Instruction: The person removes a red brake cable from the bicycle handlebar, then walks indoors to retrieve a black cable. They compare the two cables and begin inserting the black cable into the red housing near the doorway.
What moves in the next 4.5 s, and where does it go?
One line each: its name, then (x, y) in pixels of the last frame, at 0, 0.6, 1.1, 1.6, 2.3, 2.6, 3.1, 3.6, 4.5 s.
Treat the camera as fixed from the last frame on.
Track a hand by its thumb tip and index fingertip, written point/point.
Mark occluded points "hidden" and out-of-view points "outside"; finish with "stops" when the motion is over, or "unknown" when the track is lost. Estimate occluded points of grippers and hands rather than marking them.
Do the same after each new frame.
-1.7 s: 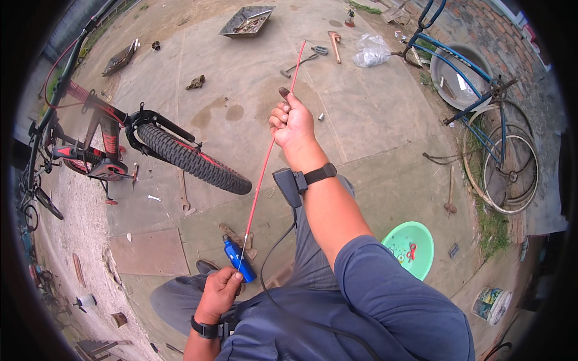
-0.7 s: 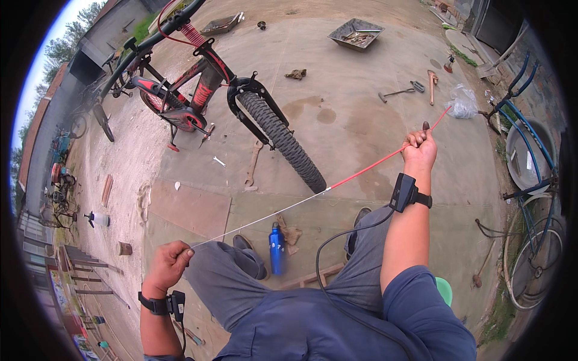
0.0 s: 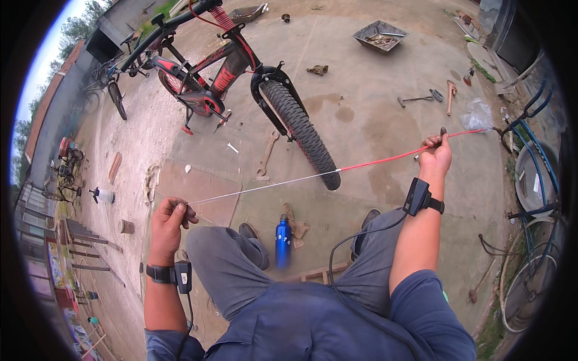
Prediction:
red cable housing: (415, 151) (423, 156) (437, 159) (427, 157) (415, 156) (409, 152) (334, 147) (314, 153) (308, 157)
thin silver inner wire: (262, 188) (255, 190) (188, 171) (190, 169) (194, 166) (212, 166) (246, 175) (272, 173) (270, 180)
left hand: (181, 204)/(185, 207) (144, 211)/(146, 213) (106, 227)/(109, 228) (131, 208)/(134, 208) (163, 174)/(168, 178) (156, 173)/(164, 175) (214, 169)/(226, 171) (252, 168)/(258, 159) (241, 164)/(246, 161)
right hand: (447, 135)/(442, 129) (456, 141)/(451, 136) (467, 148)/(463, 147) (455, 134)/(450, 129) (442, 120)/(436, 116) (431, 115)/(425, 111) (326, 143)/(311, 140) (296, 181)/(295, 179) (296, 189)/(296, 187)

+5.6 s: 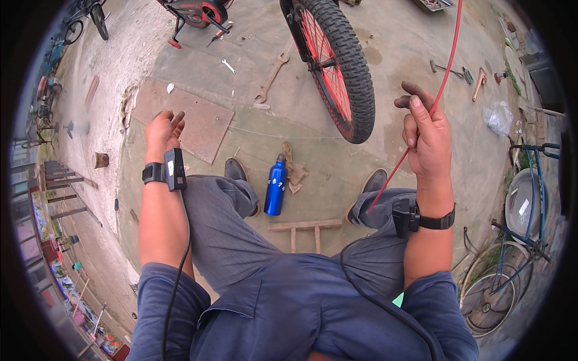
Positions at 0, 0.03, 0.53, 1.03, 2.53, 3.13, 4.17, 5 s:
red cable housing: (433, 110) (440, 109) (465, 122) (526, 210) (545, 104) hidden hidden hidden
thin silver inner wire: (262, 135) (262, 135) (278, 131) hidden hidden hidden hidden hidden
left hand: (170, 111)/(167, 111) (172, 110)/(169, 110) (231, 124)/(228, 123) (303, 192)/(290, 182) unknown
right hand: (415, 97)/(405, 87) (423, 95)/(413, 84) (480, 114)/(467, 101) (522, 207)/(519, 205) (546, 107)/(544, 108) unknown

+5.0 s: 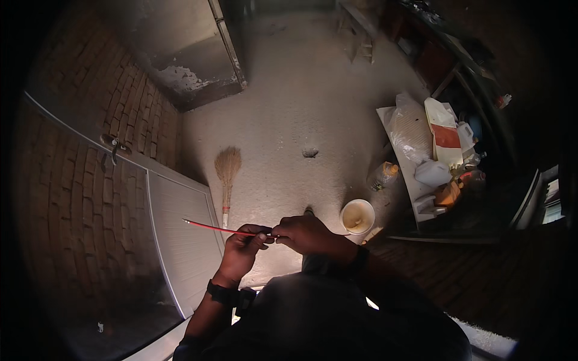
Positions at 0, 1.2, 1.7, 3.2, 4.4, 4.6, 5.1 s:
red cable housing: (269, 236) (286, 6) outside outside outside outside outside
left hand: (263, 233)/(265, 228) (278, 1)/(278, 0) outside outside outside outside outside
right hand: (279, 240)/(277, 234) (341, 14)/(340, 13) outside outside outside outside outside

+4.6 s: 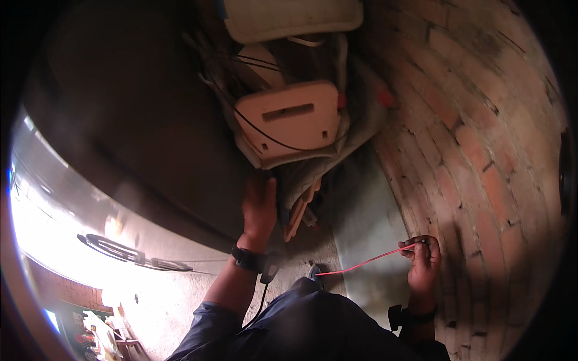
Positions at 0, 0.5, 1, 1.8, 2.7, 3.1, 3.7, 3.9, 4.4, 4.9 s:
red cable housing: (372, 259) (352, 220) (353, 207) hidden (339, 206) (355, 175) (341, 162) (352, 157) (354, 151) (354, 166)
long black cable: (282, 145) (285, 149) (282, 132) (284, 168) (221, 206) (221, 212) (221, 219) (226, 217) (229, 213) (284, 179)
black cable with protruding inner wire: (259, 65) (259, 65) (259, 65) (259, 65) (259, 65) (259, 65) (259, 65) (259, 65) (277, 72) (286, 68)
left hand: (272, 184)/(265, 177) (252, 124)/(242, 117) (234, 104)/(225, 99) (253, 176)/(247, 167) (273, 208)/(269, 204) (279, 209)/(277, 205) (273, 215)/(271, 211) (272, 214)/(269, 211) (270, 212)/(266, 209) (253, 170)/(249, 164)
right hand: (419, 243)/(416, 240) (388, 194)/(386, 193) (384, 179)/(381, 179) (357, 157)/(358, 161) (335, 153)/(336, 156) (350, 125)/(352, 123) (345, 106)/(344, 102) (346, 97)/(347, 95) (354, 91)/(352, 92) (376, 122)/(376, 123)

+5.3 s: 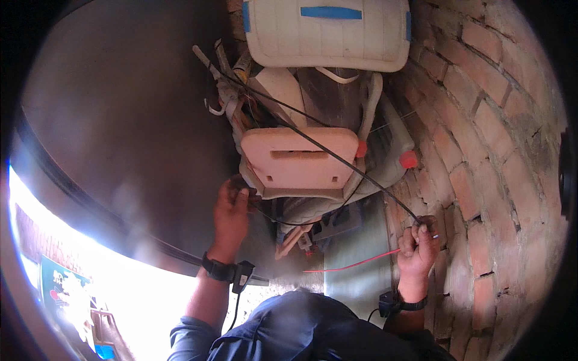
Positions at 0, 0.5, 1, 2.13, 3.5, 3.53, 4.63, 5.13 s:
red cable housing: (366, 261) (382, 271) (382, 293) (337, 349) outside outside outside outside
long black cable: (280, 222) (282, 228) (312, 232) hidden hidden hidden hidden hidden
black cable with protruding inner wire: (321, 147) (341, 154) (341, 175) (275, 263) (164, 349) (163, 350) (208, 347) (217, 350)
left hand: (244, 190)/(242, 178) (244, 199)/(239, 189) (294, 132)/(308, 137) (245, 288)/(249, 271) (122, 354)/(119, 349) (122, 355)/(119, 350) (159, 358)/(161, 354) (181, 356)/(185, 353)
right hand: (426, 227)/(420, 225) (448, 245)/(443, 239) (442, 268)/(440, 258) (365, 323)/(366, 322) (323, 341)/(325, 338) (321, 342)/(322, 339) (173, 354)/(173, 348) (172, 342)/(173, 344)

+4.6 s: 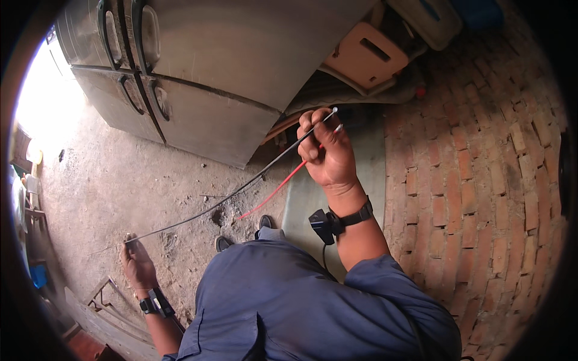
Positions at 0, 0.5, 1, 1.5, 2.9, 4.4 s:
red cable housing: (287, 180) (270, 173) (242, 187) (231, 202) (234, 206) (250, 200)
black cable with protruding inner wire: (239, 190) (259, 188) (251, 207) (238, 219) (235, 214) (246, 204)
left hand: (122, 246)/(126, 238) (157, 236)/(162, 232) (163, 236)/(168, 235) (163, 234)/(167, 231) (160, 234)/(158, 232) (147, 244)/(150, 237)
right hand: (323, 125)/(316, 121) (347, 98)/(324, 112) (358, 94)/(334, 111) (373, 102)/(360, 123) (372, 136)/(358, 143) (312, 170)/(301, 164)

